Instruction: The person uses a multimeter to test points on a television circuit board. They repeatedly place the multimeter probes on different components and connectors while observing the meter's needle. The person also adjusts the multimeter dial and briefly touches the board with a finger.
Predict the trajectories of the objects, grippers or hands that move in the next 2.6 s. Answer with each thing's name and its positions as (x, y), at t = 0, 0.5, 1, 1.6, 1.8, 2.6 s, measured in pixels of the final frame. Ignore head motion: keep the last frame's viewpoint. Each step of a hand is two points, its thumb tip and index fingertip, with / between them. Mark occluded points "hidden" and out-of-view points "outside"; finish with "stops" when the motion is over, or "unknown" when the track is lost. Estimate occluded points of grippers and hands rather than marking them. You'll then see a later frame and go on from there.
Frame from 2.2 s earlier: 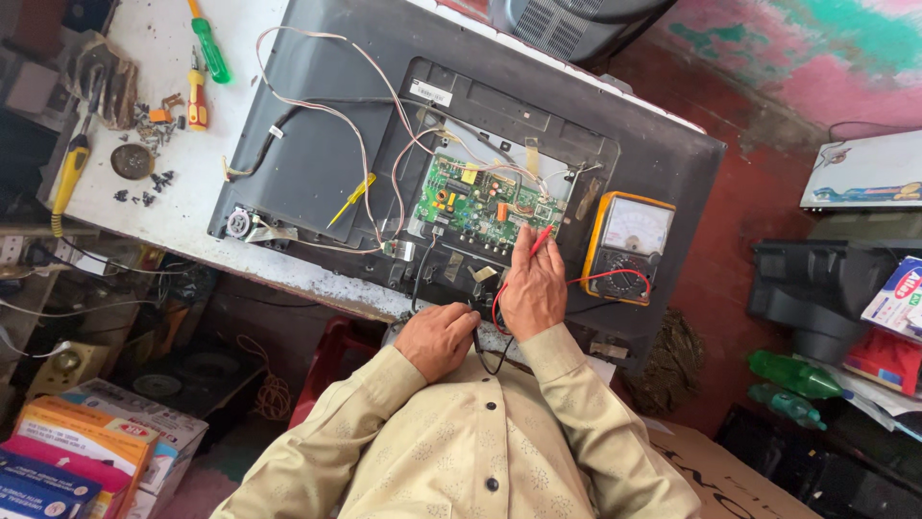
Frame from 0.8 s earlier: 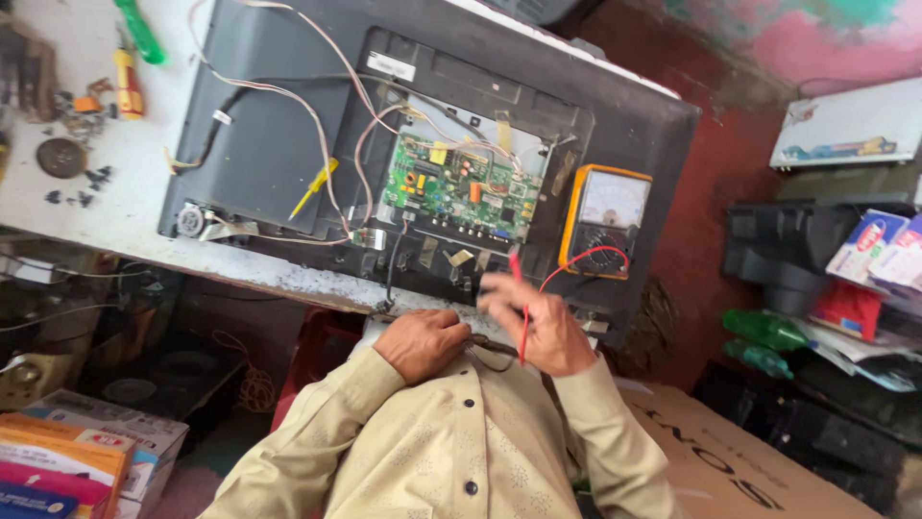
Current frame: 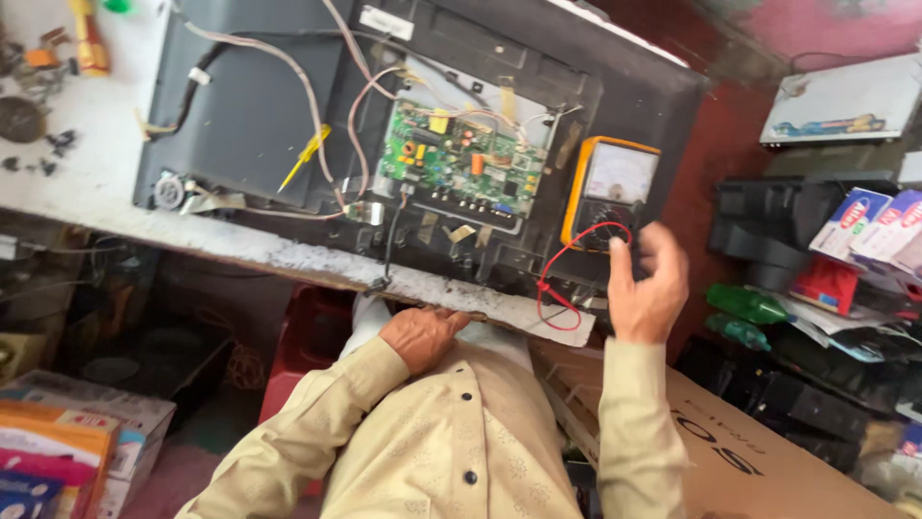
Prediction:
yellow analog multimeter: (611, 195) (611, 201) (448, 364) (351, 386) (332, 414) outside
red test probe with lead: (556, 296) (556, 296) (499, 392) (415, 362) (413, 351) (442, 423)
left hand: (451, 336)/(466, 318) (409, 357)/(417, 334) (406, 332)/(427, 300) (314, 406)/(283, 363) (299, 437)/(261, 397) outside/(336, 459)
right hand: (615, 245)/(644, 231) (575, 226)/(655, 199) (468, 446)/(484, 323) (453, 400)/(435, 362) (446, 371)/(434, 360) (453, 455)/(439, 444)

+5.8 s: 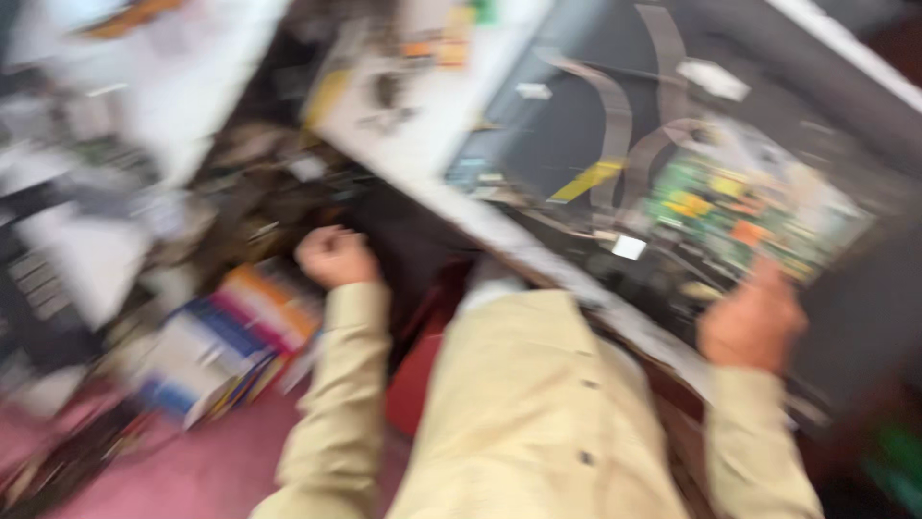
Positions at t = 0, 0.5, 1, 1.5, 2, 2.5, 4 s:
black power plug: hidden hidden hidden hidden (329, 205) (361, 277) (467, 271)
left hand: (331, 211)/(316, 209) (284, 159)/(277, 152) (326, 155)/(322, 156) (318, 156)/(325, 161) (304, 176)/(316, 171) (349, 253)/(353, 244) (503, 262)/(491, 249)
right hand: (746, 280)/(755, 256) (713, 285)/(728, 271) (742, 269)/(790, 207) (739, 279)/(786, 219) (752, 275)/(784, 221) (755, 255)/(740, 202) (764, 259)/(765, 219)

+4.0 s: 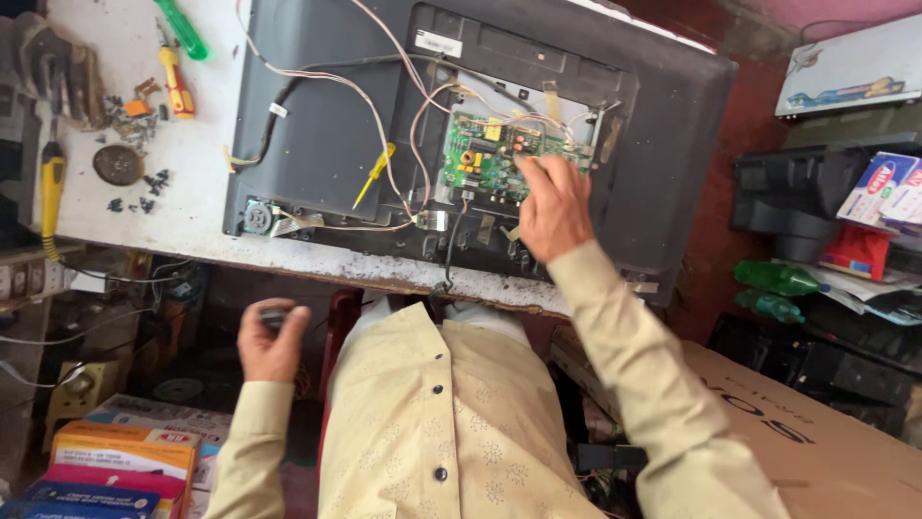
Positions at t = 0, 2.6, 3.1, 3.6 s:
right hand: (528, 184)/(510, 150) (360, 302)/(356, 288) (496, 339)/(473, 342) (506, 345)/(480, 353)

